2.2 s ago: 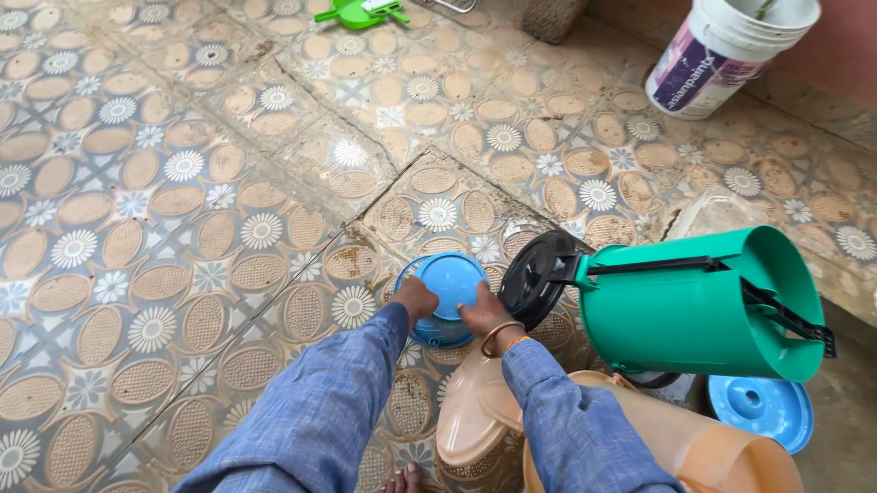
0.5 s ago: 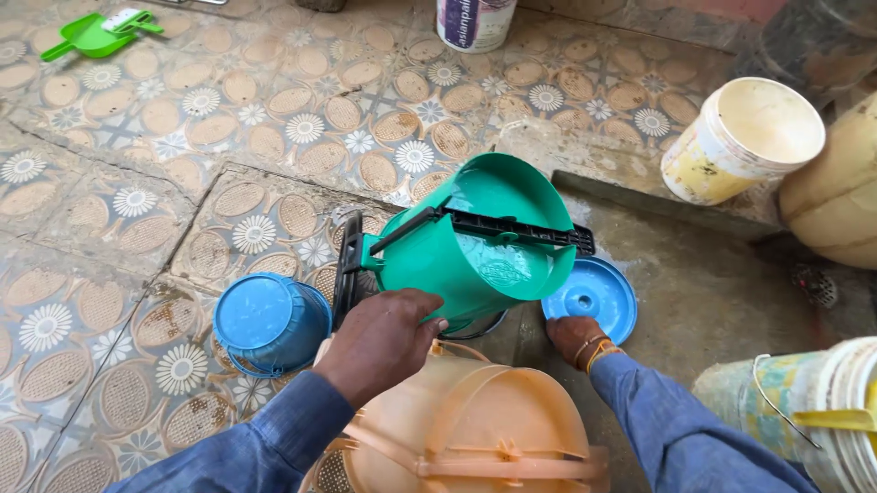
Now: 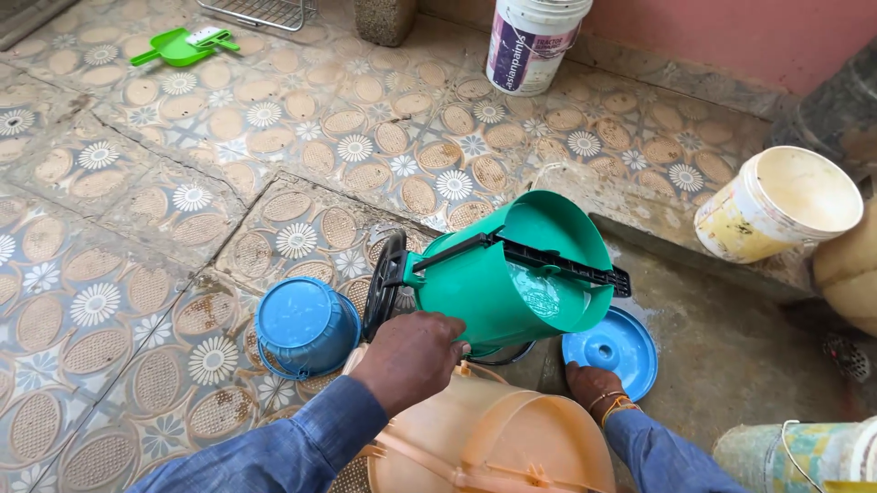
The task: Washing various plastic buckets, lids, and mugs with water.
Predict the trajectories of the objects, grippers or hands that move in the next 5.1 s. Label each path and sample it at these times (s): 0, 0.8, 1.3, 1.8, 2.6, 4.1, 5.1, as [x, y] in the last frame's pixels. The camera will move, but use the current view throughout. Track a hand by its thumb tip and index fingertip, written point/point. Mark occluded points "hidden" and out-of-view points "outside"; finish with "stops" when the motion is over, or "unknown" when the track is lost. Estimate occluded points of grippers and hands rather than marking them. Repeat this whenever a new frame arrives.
round blue plastic lid: [607, 352] [686, 337] [834, 398] [830, 386] [768, 326] [692, 309] [691, 315]
yellow plastic mug: outside outside outside outside [802, 453] outside outside
left hand: [465, 351]/[450, 348] [495, 358]/[481, 348] [712, 405]/[752, 375] [770, 364]/[754, 341] [713, 310]/[701, 312] [661, 295]/[663, 294] [651, 313]/[649, 298]
right hand: [577, 381]/[576, 373] [650, 386]/[647, 373] [809, 465]/[816, 461] outside outside/[819, 465] outside [838, 484]/[805, 444]

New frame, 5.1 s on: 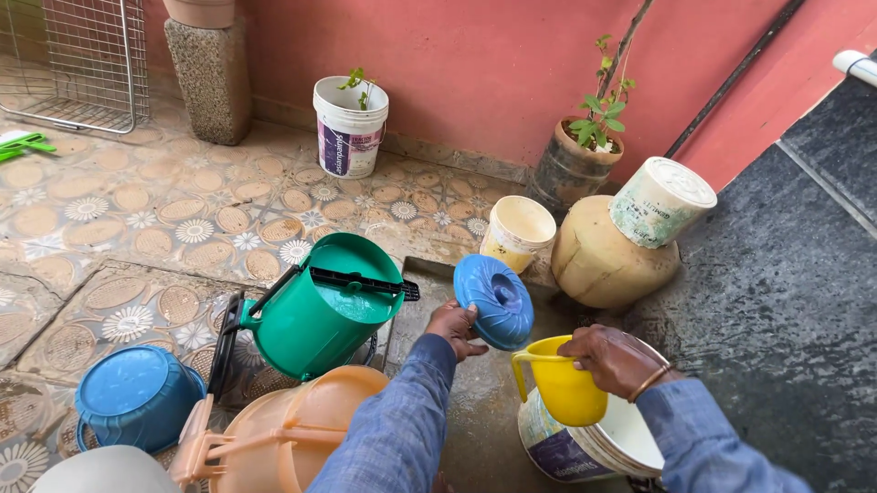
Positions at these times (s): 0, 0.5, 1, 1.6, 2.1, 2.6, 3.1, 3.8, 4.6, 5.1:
round blue plastic lid: [495, 300] [498, 330] [492, 336] [494, 337] [493, 328] [490, 358] [469, 315] [503, 292] [494, 266] [521, 302]
yellow plastic mug: [567, 379] [541, 402] [541, 393] [548, 384] [519, 375] [537, 352] [523, 299] [499, 252] [516, 245] [606, 278]
left hand: [477, 308]/[475, 300] [480, 334]/[482, 331] [472, 341]/[478, 343] [481, 346]/[483, 346] [484, 346]/[499, 348] [491, 343]/[493, 334] [473, 328]/[474, 319] [502, 306]/[503, 304] [501, 302]/[501, 288] [514, 336]/[514, 330]
right hand: [574, 369]/[558, 354] [548, 380]/[534, 368] [550, 374]/[544, 364] [558, 371]/[549, 360] [536, 354]/[525, 342] [550, 321]/[540, 315] [536, 285]/[527, 277] [537, 243]/[535, 238] [554, 250]/[551, 246] [633, 274]/[641, 265]

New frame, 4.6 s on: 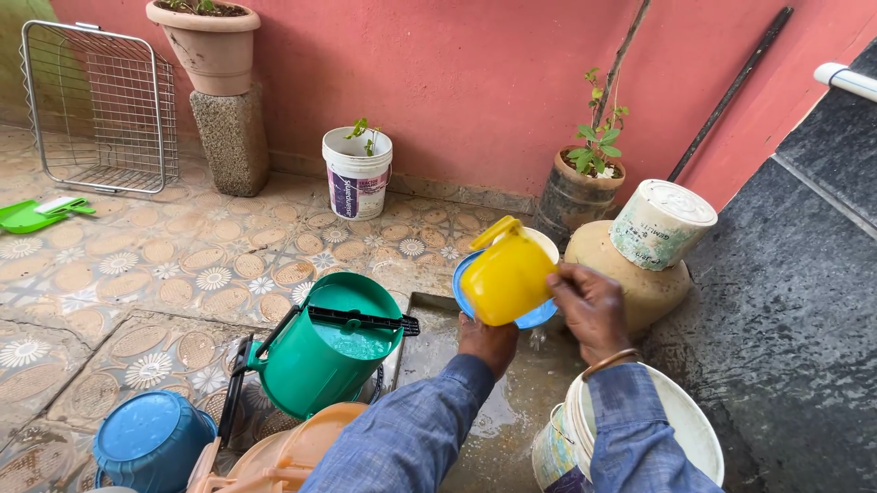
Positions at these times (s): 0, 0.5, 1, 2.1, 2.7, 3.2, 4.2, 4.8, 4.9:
round blue plastic lid: [496, 299] [526, 335] [526, 334] [505, 345] [494, 338] [507, 336] [530, 316] [508, 315] [503, 311]
yellow plastic mug: [508, 277] [607, 306] [610, 317] [514, 287] [640, 363] [603, 386] [629, 415] stops
left hand: [505, 335]/[505, 321] [520, 370]/[520, 364] [499, 359]/[505, 351] [478, 342]/[484, 344] [467, 332]/[465, 326] [477, 325]/[476, 319] [473, 324]/[485, 333] [468, 317]/[481, 347] [464, 306]/[472, 336]
right hand: [549, 280]/[547, 276] [635, 301]/[644, 292] [640, 311]/[645, 308] [553, 297]/[545, 298] [683, 358]/[683, 353] [601, 337]/[605, 347] [576, 299]/[573, 300] [547, 274]/[545, 277] [536, 271]/[534, 274]

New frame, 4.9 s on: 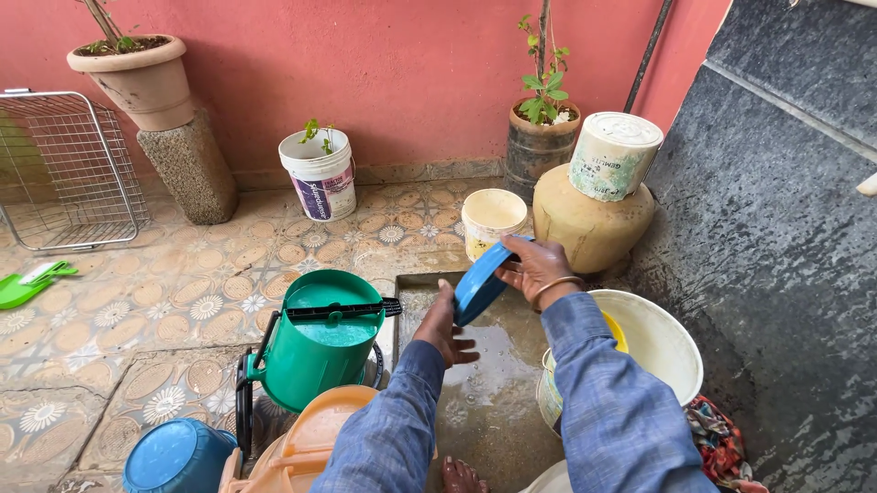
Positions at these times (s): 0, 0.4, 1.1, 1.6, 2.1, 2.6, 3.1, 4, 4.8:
round blue plastic lid: [484, 281] [479, 269] [492, 259] [541, 285] [534, 276] [525, 265] [482, 228] [203, 384] [227, 414]
left hand: [445, 282]/[461, 311] [462, 259]/[474, 272] [489, 271]/[482, 265] [512, 294]/[492, 272] [498, 268]/[501, 265] [506, 263]/[496, 240] [433, 261]/[414, 232] [153, 406]/[154, 402] [203, 421]/[201, 417]
right hand: [507, 236]/[507, 239] [500, 215]/[485, 232] [493, 247]/[481, 269] [576, 268]/[574, 264] [584, 286]/[579, 279] [552, 283]/[537, 293] [508, 251]/[510, 257] [220, 392]/[227, 373] [238, 421]/[233, 408]

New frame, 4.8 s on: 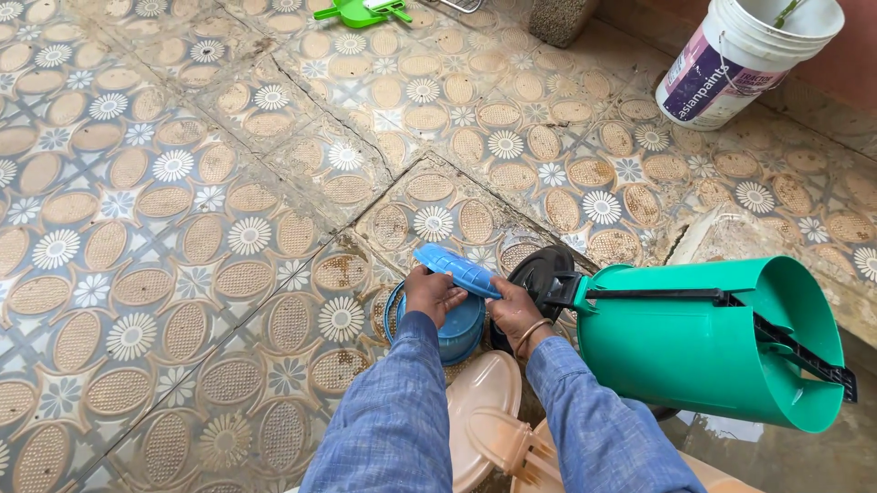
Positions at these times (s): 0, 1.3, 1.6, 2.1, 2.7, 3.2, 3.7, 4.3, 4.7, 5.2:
round blue plastic lid: [459, 271] [506, 237] [506, 237] [506, 237] [506, 237] [506, 237] [506, 237] [506, 237] hidden hidden
left hand: [450, 275]/[446, 266] [735, 357]/[746, 350] [873, 476]/outside outside [874, 483]/outside outside unknown
right hand: [483, 301]/[480, 280] [771, 389]/[750, 358] outside outside outside unknown

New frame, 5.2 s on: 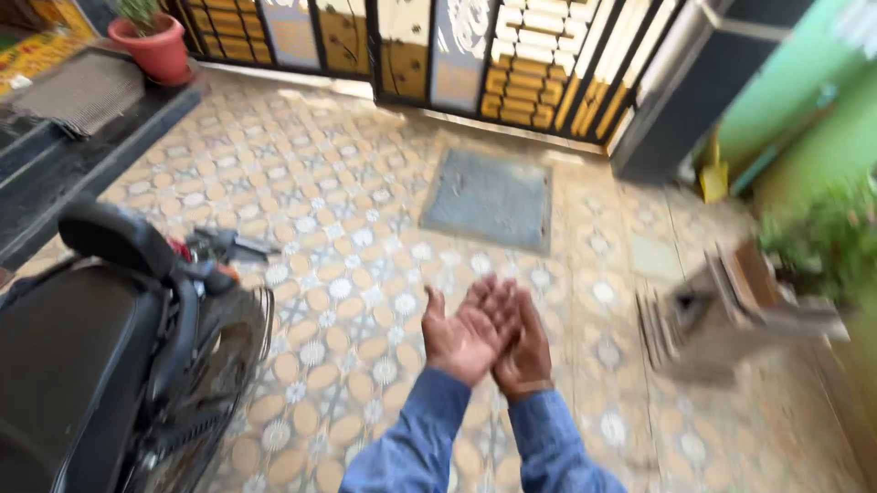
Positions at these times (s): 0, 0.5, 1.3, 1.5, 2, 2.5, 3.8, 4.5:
left hand: [431, 279]/[498, 272] [410, 158]/[428, 166] [241, 63]/[207, 40] [175, 30]/[152, 28] [45, 54]/[35, 56] outside outside outside
right hand: [537, 288]/[502, 277] [440, 187]/[423, 196] [225, 40]/[202, 53] [175, 27]/[152, 36] [36, 24]/[14, 43] outside outside outside

